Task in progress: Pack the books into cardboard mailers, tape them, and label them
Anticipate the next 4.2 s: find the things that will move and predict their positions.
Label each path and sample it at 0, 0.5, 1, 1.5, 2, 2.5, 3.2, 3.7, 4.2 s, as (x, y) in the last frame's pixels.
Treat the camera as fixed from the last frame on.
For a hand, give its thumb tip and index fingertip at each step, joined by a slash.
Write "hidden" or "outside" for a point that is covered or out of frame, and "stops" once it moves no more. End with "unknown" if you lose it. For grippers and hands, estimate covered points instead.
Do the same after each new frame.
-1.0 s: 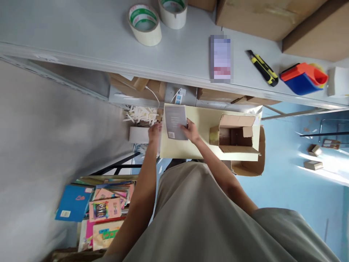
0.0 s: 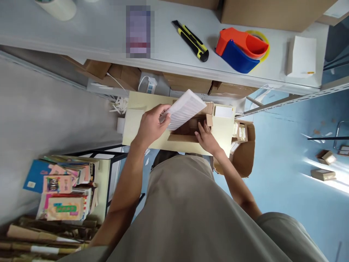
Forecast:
gray book: (184, 110) (195, 128) (190, 126) (183, 122) (183, 122) hidden hidden hidden hidden
small cardboard mailer box: (191, 127) (192, 124) (192, 127) (192, 123) (191, 125) (190, 128) (186, 130) stops
orange and blue tape dispenser: (242, 49) (242, 49) (242, 49) (242, 49) (242, 49) (242, 49) (242, 49) (235, 51) (208, 100)
left hand: (169, 115)/(172, 110) (188, 122)/(193, 121) (181, 126)/(185, 117) (175, 130)/(174, 122) (175, 128)/(175, 114) (174, 126)/(175, 121) (171, 127)/(171, 125) (217, 71)/(227, 58) (195, 117)/(193, 113)
right hand: (194, 132)/(197, 122) (207, 132)/(212, 121) (214, 128)/(223, 118) (206, 130)/(209, 124) (206, 124)/(213, 112) (207, 129)/(206, 125) (201, 131)/(200, 129) (231, 59)/(245, 40) (203, 107)/(209, 105)

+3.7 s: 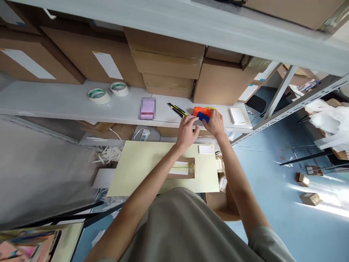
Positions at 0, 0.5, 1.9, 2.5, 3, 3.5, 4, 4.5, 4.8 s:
small cardboard mailer box: (182, 168) (182, 168) (169, 167) (174, 168) (174, 167) (179, 168) (182, 169) stops
orange and blue tape dispenser: (203, 115) (193, 141) (170, 175) (172, 162) (179, 163) (191, 165) (214, 167) (208, 169) (209, 168)
left hand: (195, 126)/(199, 120) (186, 152)/(185, 150) (152, 166)/(155, 168) (159, 166)/(161, 169) (164, 166)/(163, 168) (167, 165)/(164, 168) (167, 166)/(163, 168) (166, 166)/(163, 168) (166, 165)/(163, 164)
right hand: (202, 119)/(207, 110) (190, 145)/(194, 144) (165, 178)/(176, 176) (163, 166)/(178, 166) (172, 167)/(184, 167) (185, 168)/(198, 168) (210, 171)/(219, 170) (206, 171)/(211, 169) (206, 171)/(210, 170)

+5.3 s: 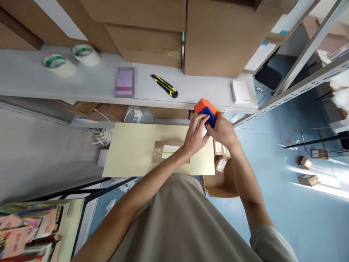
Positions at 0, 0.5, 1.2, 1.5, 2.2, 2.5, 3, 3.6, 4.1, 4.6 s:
small cardboard mailer box: (170, 152) (170, 152) (172, 151) (171, 152) (166, 143) stops
orange and blue tape dispenser: (207, 113) (197, 85) (197, 88) stops
left hand: (208, 129)/(211, 116) (187, 124)/(188, 112) (161, 151)/(159, 154) (156, 150)/(157, 151) (150, 152)/(151, 150) (149, 159)/(150, 157) (191, 140)/(190, 136) (196, 136)/(196, 132) stops
right hand: (207, 121)/(211, 117) (197, 93)/(199, 81) (186, 151)/(193, 148) unknown

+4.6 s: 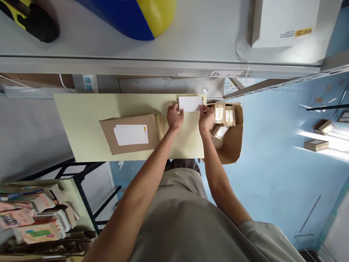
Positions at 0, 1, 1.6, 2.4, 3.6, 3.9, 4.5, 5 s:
white shipping label: (190, 103) (170, 103) (132, 108) (153, 174) (14, 199) outside outside (20, 186)
left hand: (181, 109)/(180, 104) (163, 93)/(162, 100) (126, 114)/(136, 116) (145, 192)/(150, 186) (44, 205)/(55, 201) (18, 208)/(31, 204) (19, 143)/(14, 146) (10, 138)/(13, 135)
right hand: (201, 104)/(200, 106) (179, 96)/(177, 106) (174, 93)/(175, 108) (143, 182)/(157, 183) (35, 211)/(46, 204) (19, 205)/(26, 207) outside (27, 195)/(60, 189)

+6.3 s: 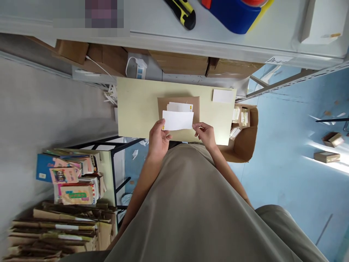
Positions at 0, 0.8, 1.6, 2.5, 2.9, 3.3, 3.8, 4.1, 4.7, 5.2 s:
small cardboard mailer box: (179, 109) (179, 109) (179, 109) (179, 109) (179, 109) (181, 113) (185, 112) (187, 113) (195, 138) (223, 145)
white shipping label: (178, 120) (176, 116) (181, 112) (179, 112) (181, 110) (180, 112) (181, 113) (183, 113) hidden hidden
left hand: (166, 119)/(164, 122) (164, 115)/(163, 116) (168, 112)/(169, 114) (169, 113)/(170, 116) (170, 114)/(170, 116) (172, 120)/(167, 119) (164, 118)/(163, 115) (164, 133)/(166, 123) (192, 138)/(187, 136) (234, 139)/(234, 134)
right hand: (192, 125)/(193, 129) (187, 120)/(190, 125) (192, 113)/(192, 117) (183, 115)/(184, 116) (174, 115)/(176, 117) (171, 115)/(175, 117) (198, 119)/(199, 122) (195, 129)/(199, 123) (222, 145)/(220, 140) (257, 161)/(252, 158)

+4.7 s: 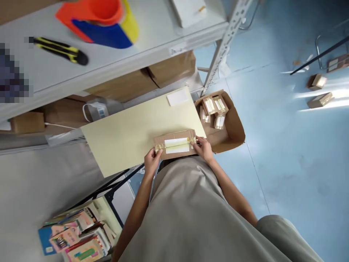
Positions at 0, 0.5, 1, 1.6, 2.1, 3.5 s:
small cardboard mailer box: (176, 145) (208, 138) (209, 119) (211, 124) (211, 124) hidden
left hand: (163, 148)/(161, 147) (202, 129)/(201, 125) (209, 107)/(210, 101) (182, 153)/(182, 147) (124, 237)/(125, 230) (100, 254)/(98, 254)
right hand: (192, 141)/(192, 137) (235, 139)/(231, 138) (223, 132)/(220, 133) (206, 140)/(205, 142) (113, 253)/(122, 240) (94, 252)/(92, 240)

